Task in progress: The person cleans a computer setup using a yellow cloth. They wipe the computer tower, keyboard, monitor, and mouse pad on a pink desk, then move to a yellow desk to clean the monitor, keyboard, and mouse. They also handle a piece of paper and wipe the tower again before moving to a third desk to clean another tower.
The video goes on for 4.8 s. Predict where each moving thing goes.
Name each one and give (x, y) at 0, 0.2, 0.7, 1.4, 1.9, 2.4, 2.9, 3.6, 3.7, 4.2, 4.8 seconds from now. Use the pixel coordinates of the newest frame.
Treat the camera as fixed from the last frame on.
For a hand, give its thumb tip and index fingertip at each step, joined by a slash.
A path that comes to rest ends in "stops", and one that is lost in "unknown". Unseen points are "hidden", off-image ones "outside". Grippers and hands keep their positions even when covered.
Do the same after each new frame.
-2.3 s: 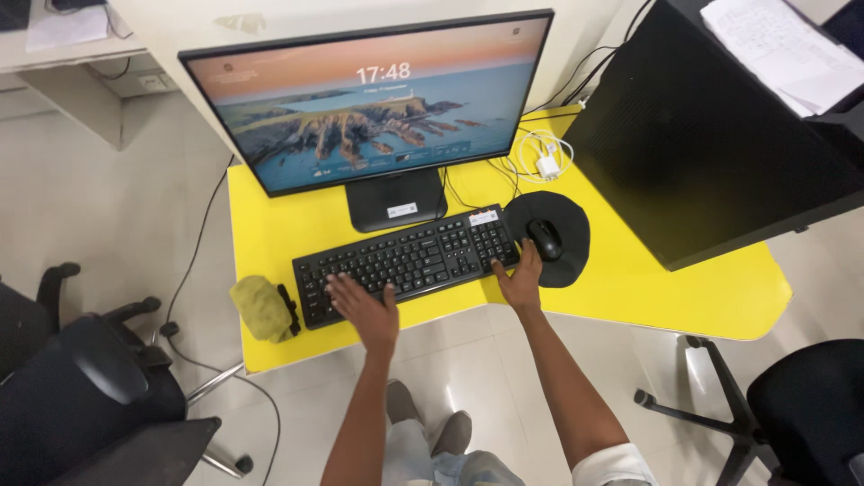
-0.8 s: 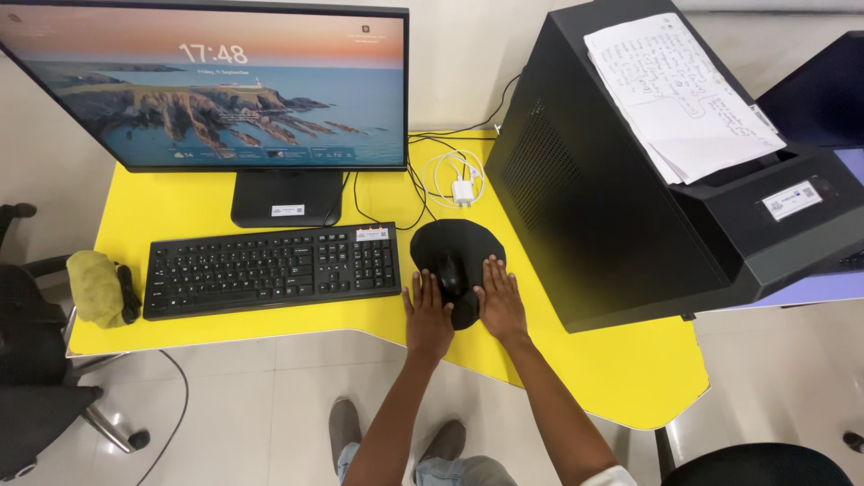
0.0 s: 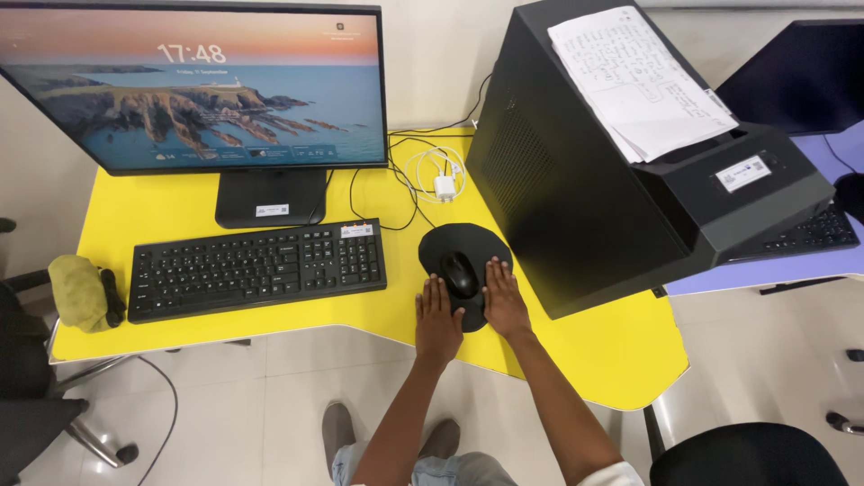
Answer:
white handwritten paper: (639, 82) (639, 82) (639, 82) (622, 94) (552, 128) (523, 178) (530, 215) (538, 219) (538, 221) (531, 244) (533, 237)
left hand: (462, 306)/(439, 279) (462, 307)/(439, 280) (503, 276)/(490, 244) (573, 188)/(559, 133) (531, 131)/(525, 130) (486, 170)/(490, 153) (496, 192)/(506, 182) (516, 216)/(512, 183) (514, 219)/(513, 185) (488, 215)/(500, 204) (525, 213)/(522, 189)
right hand: (486, 287)/(491, 263) (487, 287)/(492, 263) (511, 278)/(514, 237) (610, 176)/(627, 153) (551, 216)/(548, 192) (579, 175)/(588, 135) (612, 181)/(582, 174) (568, 218)/(602, 170) (563, 224)/(577, 185) (582, 252)/(548, 244) (555, 217)/(554, 207)

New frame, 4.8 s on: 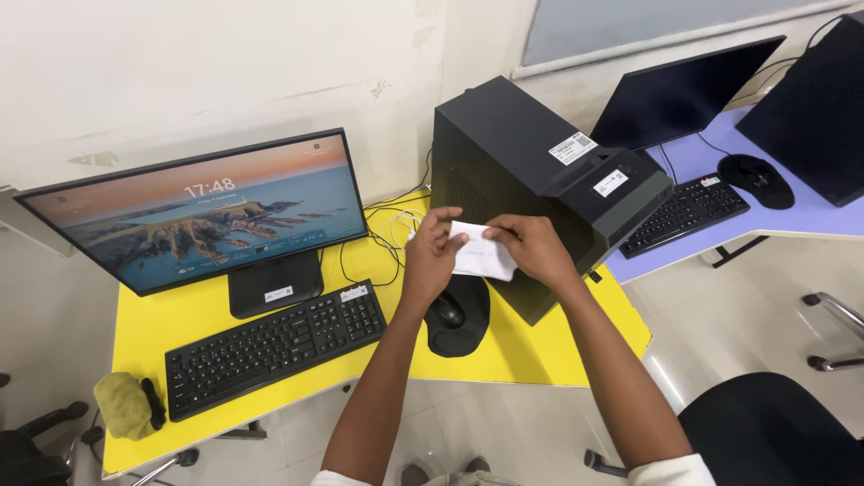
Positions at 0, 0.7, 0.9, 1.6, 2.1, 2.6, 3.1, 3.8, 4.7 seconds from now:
white handwritten paper: (482, 252) (478, 246) (480, 246) (505, 182) (550, 125) (536, 114) (565, 106) stops
left hand: (468, 234)/(463, 218) (447, 220)/(448, 212) (446, 220)/(448, 212) (470, 196)/(445, 163) (538, 176)/(536, 156) (537, 171)/(530, 158) (581, 193)/(519, 173) (621, 264)/(547, 241) (588, 266)/(540, 247)
right hand: (489, 233)/(488, 226) (488, 227)/(486, 221) (493, 226)/(491, 221) (537, 186)/(537, 167) (574, 141)/(568, 131) (571, 142)/(561, 135) (621, 131)/(629, 114) (686, 193)/(689, 181) (635, 231)/(614, 225)

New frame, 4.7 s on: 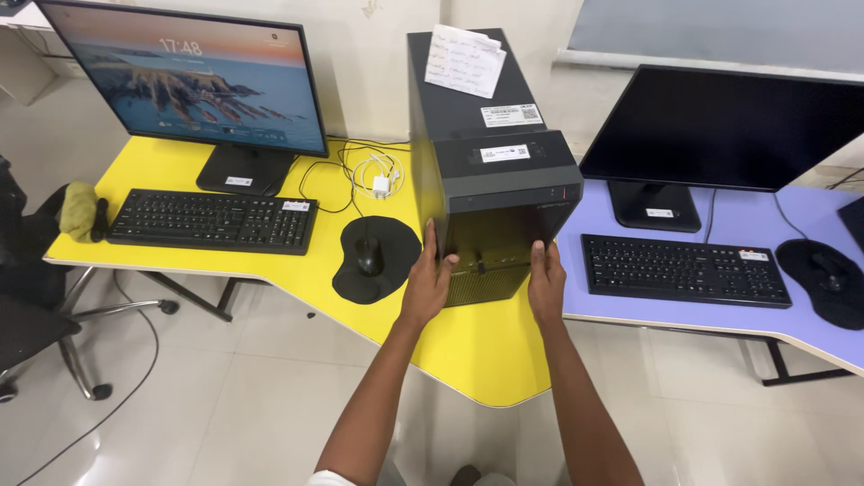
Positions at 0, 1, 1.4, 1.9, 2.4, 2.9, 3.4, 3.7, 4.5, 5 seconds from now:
black computer tower: (486, 169) (510, 187) (508, 180) (508, 175) (510, 176) (511, 173) (521, 200) stops
left hand: (456, 253)/(428, 219) (437, 253)/(421, 220) (479, 222)/(445, 169) (487, 224)/(455, 176) (485, 227)/(450, 184) (486, 231)/(454, 182) (375, 247)/(342, 209) (291, 247)/(269, 217) (94, 190)/(66, 171) (76, 205)/(15, 182)
right hand: (537, 243)/(533, 234) (501, 274)/(528, 255) (520, 218)/(564, 182) (520, 231)/(562, 189) (519, 230)/(557, 192) (521, 232)/(561, 190) (436, 255)/(460, 234) (320, 242)/(331, 220) (110, 193)/(106, 166) (53, 184)/(59, 159)

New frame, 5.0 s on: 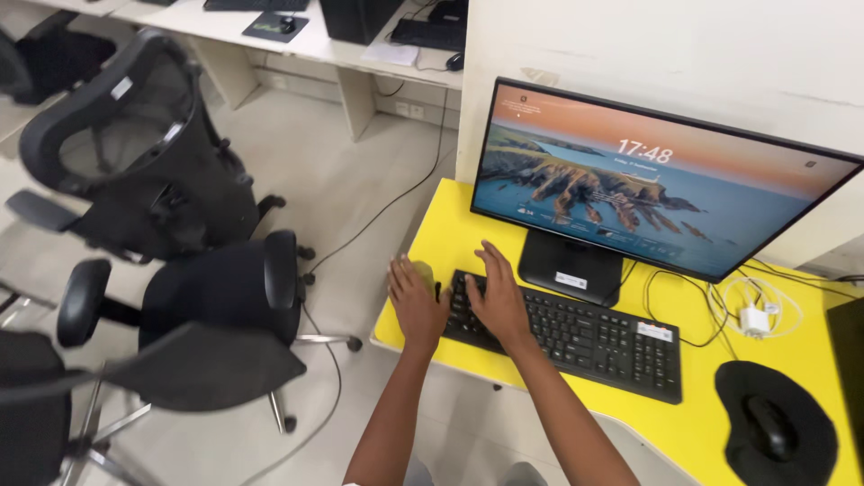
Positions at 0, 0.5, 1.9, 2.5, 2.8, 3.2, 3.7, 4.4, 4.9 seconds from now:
black keyboard: (560, 333) (560, 333) (551, 315) (546, 313) (543, 310) (539, 314) stops
yellow cloth with black brush: (423, 279) (440, 274) (463, 273) (478, 291) (613, 309) (575, 306) (554, 295) (602, 335) (458, 308)
left hand: (447, 287)/(403, 255) (446, 271)/(430, 249) (449, 286)/(443, 267) stops
right hand: (468, 279)/(479, 253) (427, 324)/(458, 257) (460, 290)/(462, 273) (495, 317)/(486, 293) (598, 328)/(613, 303) (579, 335)/(581, 305) (565, 325)/(561, 291) (601, 360)/(610, 332) (461, 337)/(461, 308)

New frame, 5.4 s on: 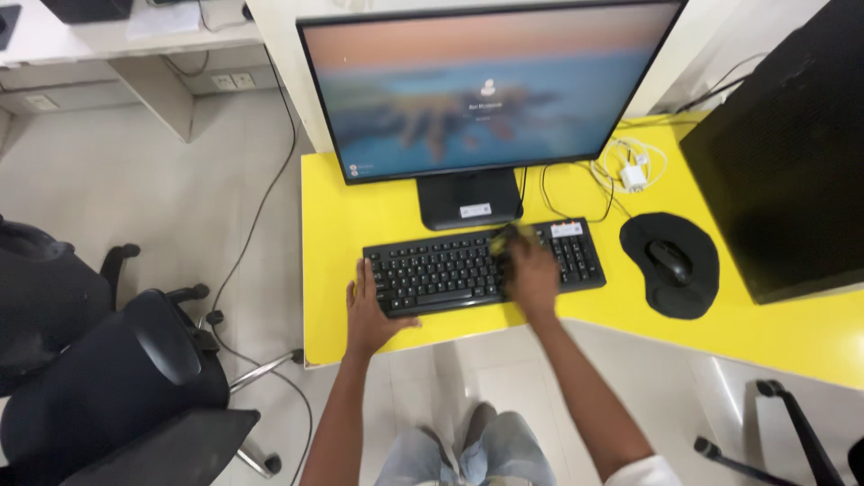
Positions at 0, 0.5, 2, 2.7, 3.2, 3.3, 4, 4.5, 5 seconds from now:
black keyboard: (483, 267) (476, 261) (500, 221) (494, 225) (483, 249) (476, 254) (480, 260) (462, 272) (462, 272)
yellow cloth with black brush: (510, 244) (593, 258) (388, 288) (396, 298) (616, 239) (602, 245) (593, 251) (577, 127) (499, 41)
left hand: (421, 319)/(364, 258) (396, 311)/(358, 266) (373, 241)/(371, 223) (376, 246)/(367, 222) (385, 289)/(365, 264) (385, 299)/(365, 274) (393, 300)/(362, 274) (399, 178)/(369, 141) (341, 70)/(318, 21)
right hand: (513, 267)/(515, 237) (597, 255)/(605, 254) (398, 310)/(387, 291) (412, 321)/(412, 288) (606, 243)/(632, 235) (597, 248)/(616, 240) (578, 260)/(608, 249) (552, 147)/(595, 129) (481, 76)/(510, 41)

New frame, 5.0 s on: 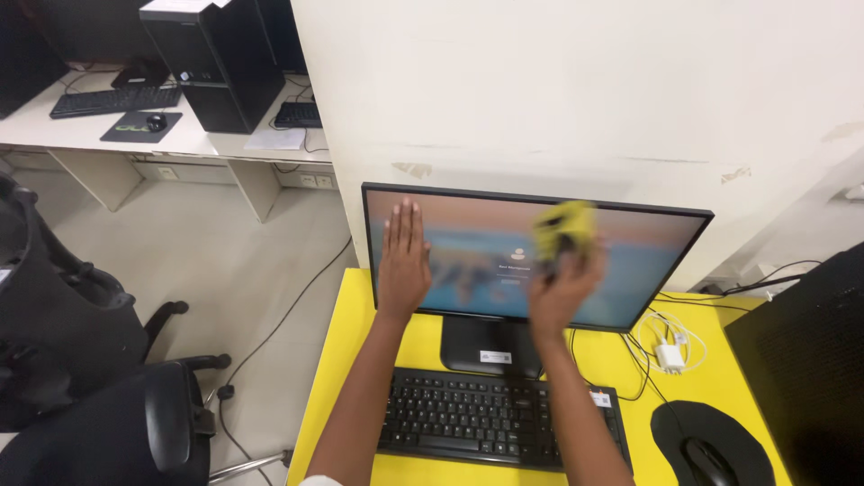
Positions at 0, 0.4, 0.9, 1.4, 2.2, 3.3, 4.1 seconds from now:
yellow cloth with black brush: (564, 234) (464, 195) (416, 175) (573, 171) (555, 173) (620, 263) (464, 309)
left hand: (425, 241)/(415, 205) (424, 204)/(422, 172) (390, 178)/(396, 154) (413, 182)/(404, 151) (397, 176)/(390, 141) (441, 276)/(408, 239) (436, 313)/(412, 281)
right hand: (545, 258)/(574, 236) (473, 240)/(473, 200) (410, 204)/(420, 169) (558, 189)/(580, 169) (555, 188)/(565, 177) (589, 268)/(637, 259) (455, 328)/(475, 303)

